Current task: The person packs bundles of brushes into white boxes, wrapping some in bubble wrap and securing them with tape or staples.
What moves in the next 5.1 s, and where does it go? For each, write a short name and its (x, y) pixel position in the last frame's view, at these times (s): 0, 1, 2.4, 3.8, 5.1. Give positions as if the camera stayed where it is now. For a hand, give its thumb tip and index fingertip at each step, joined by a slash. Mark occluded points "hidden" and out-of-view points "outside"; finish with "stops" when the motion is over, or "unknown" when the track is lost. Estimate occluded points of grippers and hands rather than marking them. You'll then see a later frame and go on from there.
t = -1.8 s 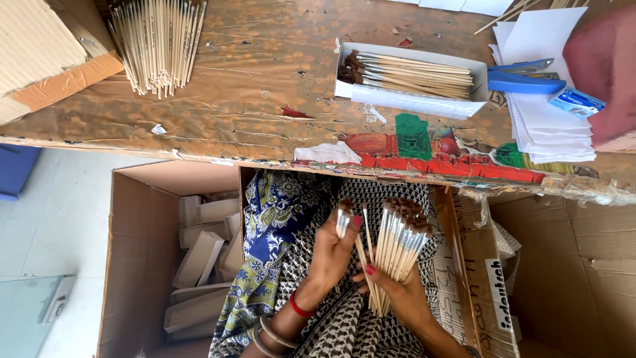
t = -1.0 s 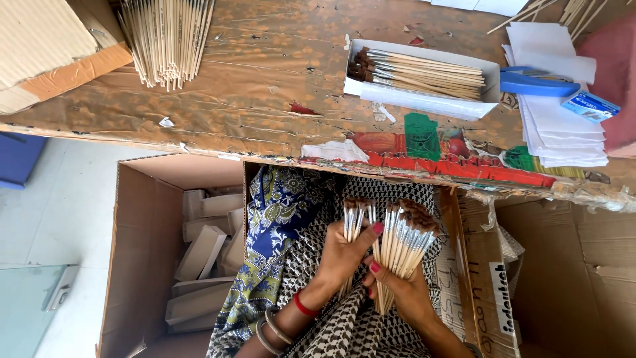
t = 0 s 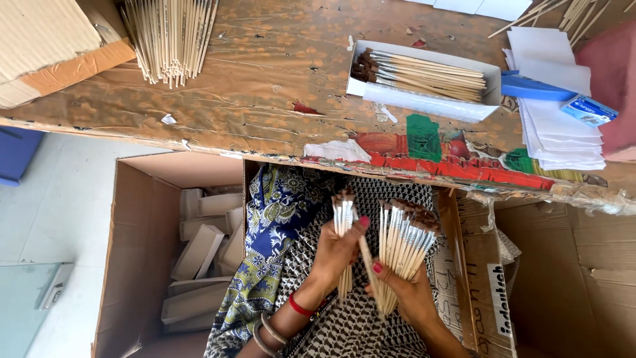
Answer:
bundle of wooden paintbrushes: (394, 254) (394, 253) (386, 250) (375, 247) (345, 242)
left hand: (364, 224)/(365, 235) (357, 214)/(353, 213) (366, 222)/(360, 212) (373, 226)/(370, 219) (362, 232)/(357, 221)
right hand: (379, 266)/(381, 252) (381, 265)/(373, 256) (383, 263)/(374, 255) (385, 265)/(378, 263) (391, 269)/(373, 284)

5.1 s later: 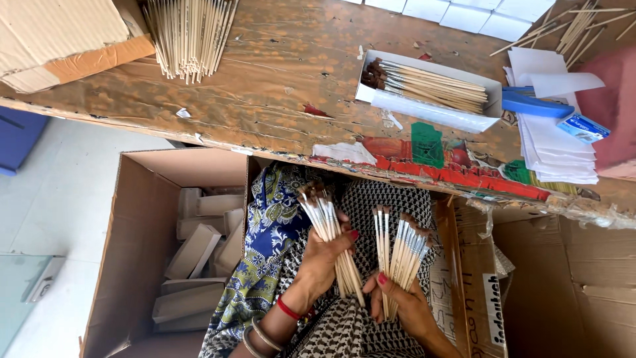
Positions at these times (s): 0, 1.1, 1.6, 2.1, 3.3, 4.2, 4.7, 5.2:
bundle of wooden paintbrushes: (343, 247) (360, 243) (357, 243) (357, 244) (221, 80) (592, 172) (578, 173) (573, 122)
white paper sheet: (552, 76) (552, 76) (552, 76) (552, 76) (552, 76) (571, 88) (590, 108) (472, 98)
left hand: (360, 236)/(355, 225) (379, 242)/(376, 235) (376, 246)/(374, 240) (377, 245)/(373, 240) (232, 102)/(211, 97) (514, 173)/(537, 167) (532, 179)/(539, 176) (456, 164)/(509, 141)
right hand: (386, 274)/(368, 289) (380, 276)/(370, 288) (384, 280)/(371, 307) (383, 275)/(371, 292) unknown

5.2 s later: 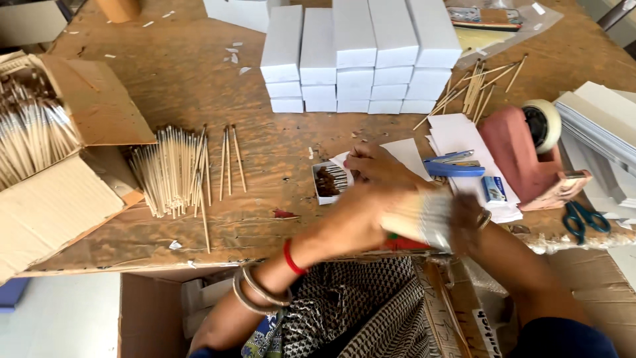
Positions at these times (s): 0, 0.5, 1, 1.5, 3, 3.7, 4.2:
bundle of wooden paintbrushes: (422, 217) (350, 129) (380, 144) (371, 154) (395, 158) stops
white paper sheet: (393, 159) (382, 164) (387, 173) (387, 173) hidden hidden hidden
white paper sheet: (472, 169) (472, 169) (472, 169) (472, 169) (472, 169) (472, 169) (491, 195)
small blue staple box: (494, 190) (494, 190) (494, 190) (494, 190) (493, 180) (449, 130) (449, 130)
blue stapler: (453, 166) (453, 166) (453, 166) (453, 166) (453, 166) (441, 167) (440, 166)
left hand: (390, 222)/(419, 200) (353, 151)/(362, 127) (370, 169)/(364, 141) (376, 181)/(366, 147) (343, 147)/(330, 134) (419, 174)/(419, 169) (462, 207)/(468, 191)
right hand: (351, 162)/(349, 171) (354, 168)/(350, 173) (417, 154)/(409, 157) (414, 149)/(404, 132) (488, 192)/(488, 173) (476, 170)/(475, 168) (484, 168)/(477, 170)

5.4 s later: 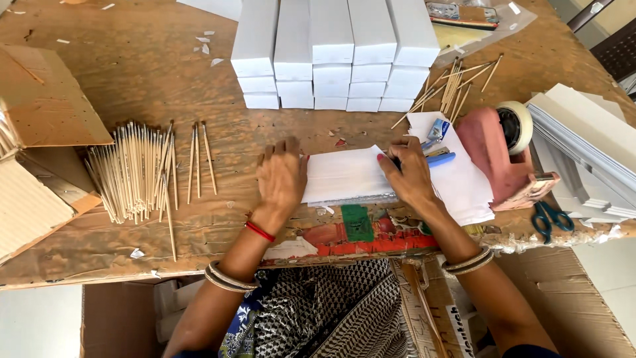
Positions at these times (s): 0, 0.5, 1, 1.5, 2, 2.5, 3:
open white box tray: (348, 185) (348, 185) (348, 185) (345, 189) (339, 206) stops
white paper sheet: (346, 174) (335, 176) (340, 175) (345, 183) (339, 203) (338, 192) (341, 195)
bubble wrap piece: (350, 201) (350, 201) (350, 201) (347, 209) (345, 252) (345, 217) (338, 188)
left hand: (301, 155)/(295, 146) (383, 195)/(358, 160) (345, 203)/(323, 161) (287, 211)/(309, 173) (291, 239)/(303, 195) (291, 217)/(295, 211) (295, 191)/(287, 186)
right hand: (382, 158)/(392, 163) (381, 160)/(390, 154) (383, 203)/(366, 161) (405, 202)/(375, 167) (394, 227)/(372, 191) (379, 212)/(382, 202) (374, 183)/(380, 172)

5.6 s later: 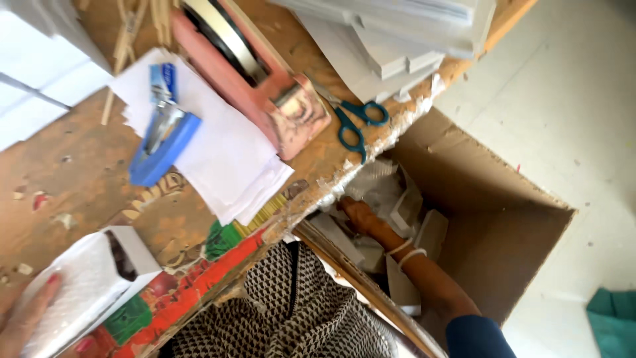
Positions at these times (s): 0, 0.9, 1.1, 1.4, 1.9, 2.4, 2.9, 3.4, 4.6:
open white box tray: (84, 288) outside outside outside outside hidden hidden hidden hidden
white box lid: hidden (105, 315) (135, 271) (61, 353) outside outside outside outside (79, 351)
left hand: (100, 344)/(82, 283) outside/(65, 339) outside outside outside outside outside outside/(60, 343) outside
right hand: (344, 221)/(340, 208) (128, 242)/(131, 232) (163, 215)/(157, 216) (147, 328)/(91, 288) (149, 339)/(79, 307) outside outside outside/(76, 321) (349, 132)/(340, 113)

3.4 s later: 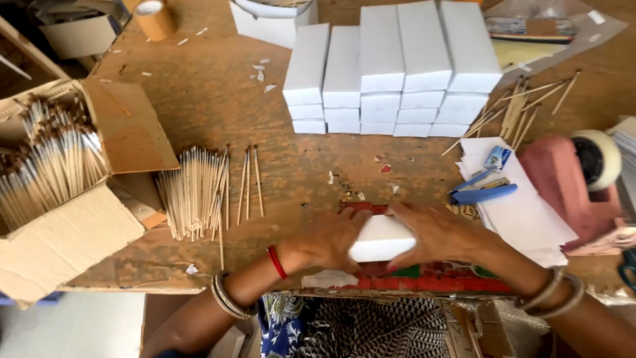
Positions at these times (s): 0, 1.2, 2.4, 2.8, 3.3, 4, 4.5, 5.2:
white box lid: (383, 239) (409, 222) (409, 213) (411, 214) (404, 208) (368, 193) (369, 192) (392, 224)
left hand: (356, 270)/(365, 214) (375, 234)/(383, 224) (372, 224)/(375, 215) (365, 237)/(391, 213) (350, 238)/(357, 186) (364, 195)/(366, 185) (368, 197)/(367, 180) (395, 248)/(387, 238)
right hand: (393, 263)/(386, 208) outside (471, 233)/(430, 246) (442, 223)/(396, 239) (487, 228)/(490, 194) outside (635, 200)/(631, 200) (503, 260)/(420, 272)

